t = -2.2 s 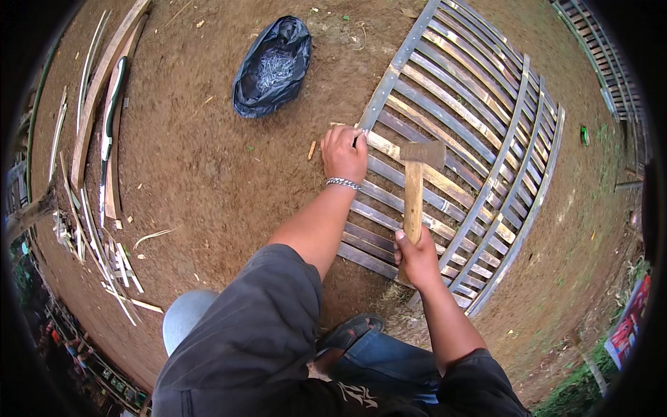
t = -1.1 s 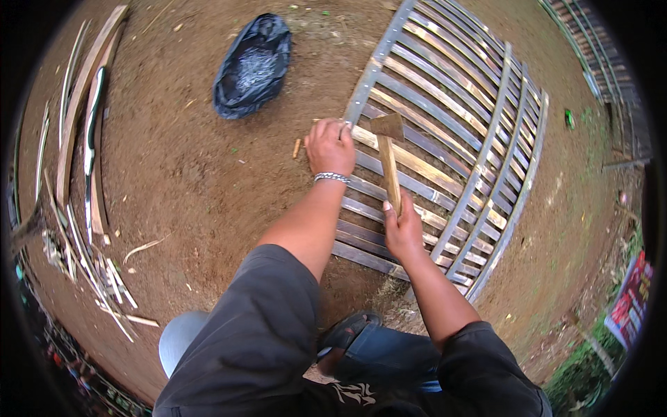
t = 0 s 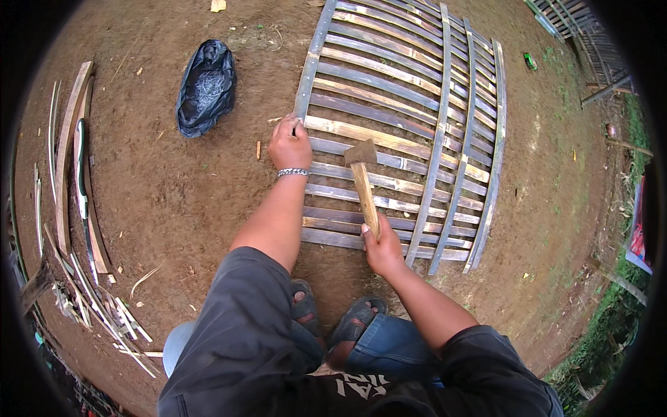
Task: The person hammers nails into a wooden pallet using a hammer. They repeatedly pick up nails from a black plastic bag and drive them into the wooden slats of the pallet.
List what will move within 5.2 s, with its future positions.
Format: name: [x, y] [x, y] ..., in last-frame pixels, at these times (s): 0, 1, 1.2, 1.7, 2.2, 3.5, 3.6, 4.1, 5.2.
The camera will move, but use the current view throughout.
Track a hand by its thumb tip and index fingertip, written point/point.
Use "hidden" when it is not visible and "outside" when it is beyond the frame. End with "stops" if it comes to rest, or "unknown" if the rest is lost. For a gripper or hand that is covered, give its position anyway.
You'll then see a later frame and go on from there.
wooden-handled hatchet hammer: [363, 183] [363, 154] [361, 153] [365, 153] [363, 178] [338, 124] [337, 122] [327, 128] [330, 128]
right hand: [363, 228]/[371, 214] [389, 190]/[387, 168] [400, 187]/[389, 164] [404, 183]/[391, 161] [379, 219]/[381, 192] [351, 166]/[353, 139] [351, 165]/[352, 138] [349, 168]/[351, 141] [350, 170]/[350, 145]

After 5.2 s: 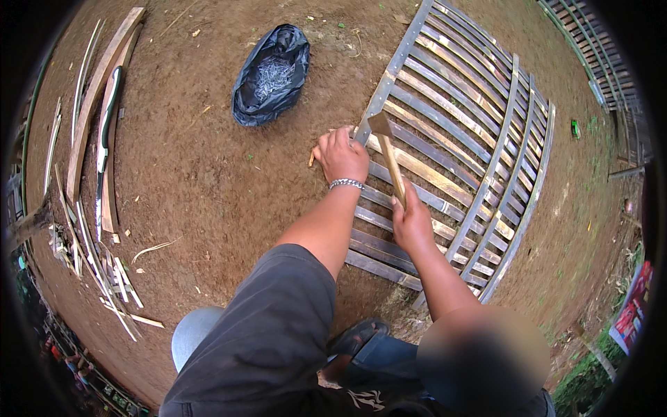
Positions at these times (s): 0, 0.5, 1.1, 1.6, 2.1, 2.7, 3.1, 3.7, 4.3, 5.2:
wooden-handled hatchet hammer: [389, 155] [410, 161] [401, 146] [396, 157] [418, 234] [404, 224] [404, 217] [419, 209] stops
left hand: [352, 143]/[350, 129] [350, 143]/[344, 126] [346, 143]/[343, 127] [347, 140]/[346, 125] [353, 165]/[338, 149] [355, 166]/[341, 151] [356, 165]/[340, 150] [356, 164]/[339, 150] [352, 165]/[338, 147] [342, 183]/[336, 153]
right hand: [397, 202]/[403, 177] [401, 201]/[413, 175] [399, 193]/[411, 174] [399, 200]/[408, 183] [400, 272]/[409, 264] [392, 263]/[402, 253] [391, 254]/[402, 242] [406, 248]/[416, 237] [404, 243]/[414, 235] [404, 242]/[415, 232]

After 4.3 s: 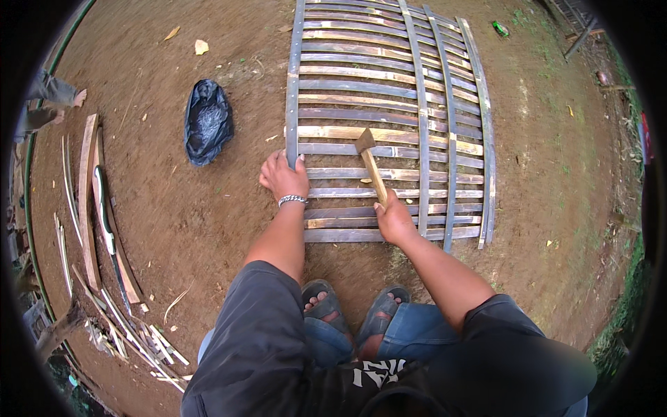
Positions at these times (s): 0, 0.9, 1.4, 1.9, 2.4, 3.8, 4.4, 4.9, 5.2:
left hand: [301, 161]/[284, 153] [301, 180]/[285, 158] [302, 175]/[285, 159] [301, 198]/[289, 168] [313, 223]/[311, 202] [307, 207]/[310, 202] [314, 222]/[311, 221] stops

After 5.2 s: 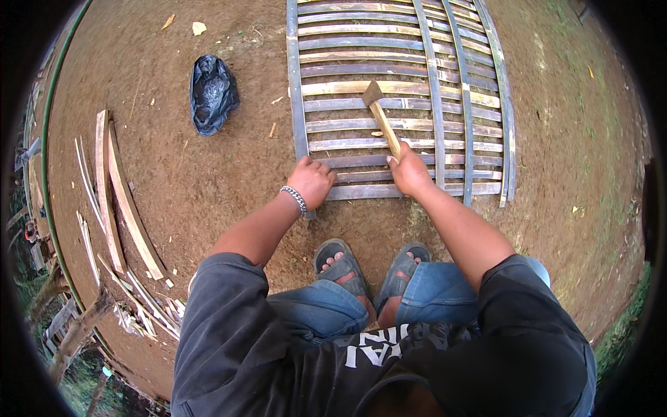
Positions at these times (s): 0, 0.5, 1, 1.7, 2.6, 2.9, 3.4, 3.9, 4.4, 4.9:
wooden-handled hatchet hammer: [382, 120] [382, 120] [389, 119] [393, 118] [394, 117] [392, 118] [397, 121] [398, 125] [386, 125] [333, 113]
small metal nail: hidden hidden hidden hidden [273, 107] [287, 119] [296, 106] stops
left hand: [326, 182]/[325, 179] [323, 179]/[323, 175] [213, 91]/[212, 89] [216, 99]/[216, 97] [277, 105]/[267, 107] [293, 117]/[291, 118] [303, 110]/[299, 109] stops
right hand: [390, 158]/[396, 149] [390, 158]/[398, 146] [397, 157]/[404, 146] [401, 158]/[409, 147] [401, 157]/[410, 147] [398, 157]/[407, 148] [401, 161]/[409, 150] [406, 163]/[412, 152] [397, 158]/[401, 141] [356, 142]/[354, 123]

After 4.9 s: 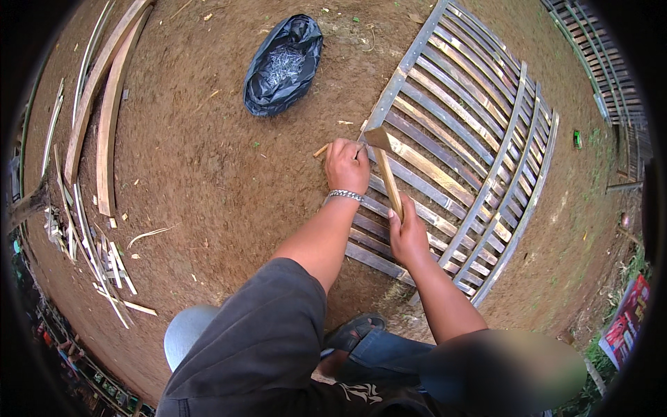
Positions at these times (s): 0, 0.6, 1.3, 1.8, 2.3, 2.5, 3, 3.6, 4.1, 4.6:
wooden-handled hatchet hammer: [387, 171] [385, 171] [390, 166] [415, 148] [411, 158] [385, 176] [399, 180] [407, 163] [388, 165] [407, 177]
left hand: [362, 150]/[360, 148] [362, 150]/[360, 150] [364, 150]/[360, 150] [361, 152]/[358, 147] [346, 161]/[346, 151] [350, 162]/[352, 154] stops
right hand: [391, 213]/[399, 193] [396, 213]/[403, 189] [397, 212]/[403, 187] [400, 187]/[418, 168] [399, 203]/[414, 183] [392, 219]/[400, 196] [394, 210]/[402, 186] [402, 207]/[411, 182] [399, 205]/[408, 181] [393, 209]/[401, 185]

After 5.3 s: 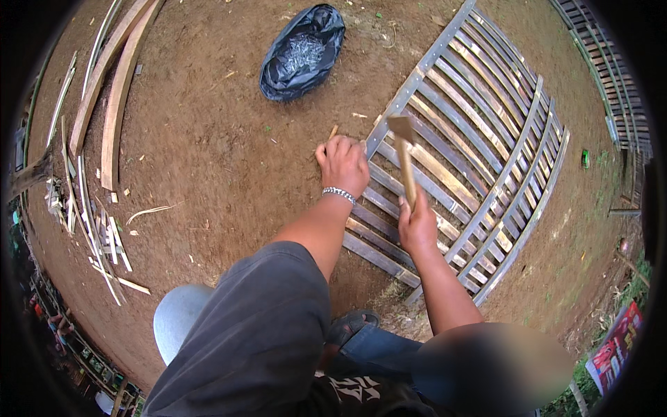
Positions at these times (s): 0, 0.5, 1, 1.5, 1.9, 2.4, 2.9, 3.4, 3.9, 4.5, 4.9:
wooden-handled hatchet hammer: [404, 160] [434, 198] [440, 236] [423, 241] [420, 238] [423, 211] [418, 220] [396, 230] [397, 227] stops
small metal nail: hidden hidden hidden hidden [295, 42] [341, 140] [352, 158] stops
left hand: [361, 156]/[361, 150] [359, 152]/[359, 143] [301, 63]/[299, 61] [299, 62]/[295, 59] [296, 42]/[289, 46] [340, 140]/[340, 136] [352, 161]/[350, 158] [347, 155]/[343, 150] stops
right hand: [401, 204]/[411, 185] [419, 237]/[433, 224] [414, 270]/[419, 266] [399, 279]/[407, 272] [396, 276]/[402, 272] [394, 241]/[403, 233] [390, 250]/[399, 244] [393, 267]/[403, 252] [393, 266]/[403, 251] [395, 264]/[404, 247] [403, 263]/[411, 245]

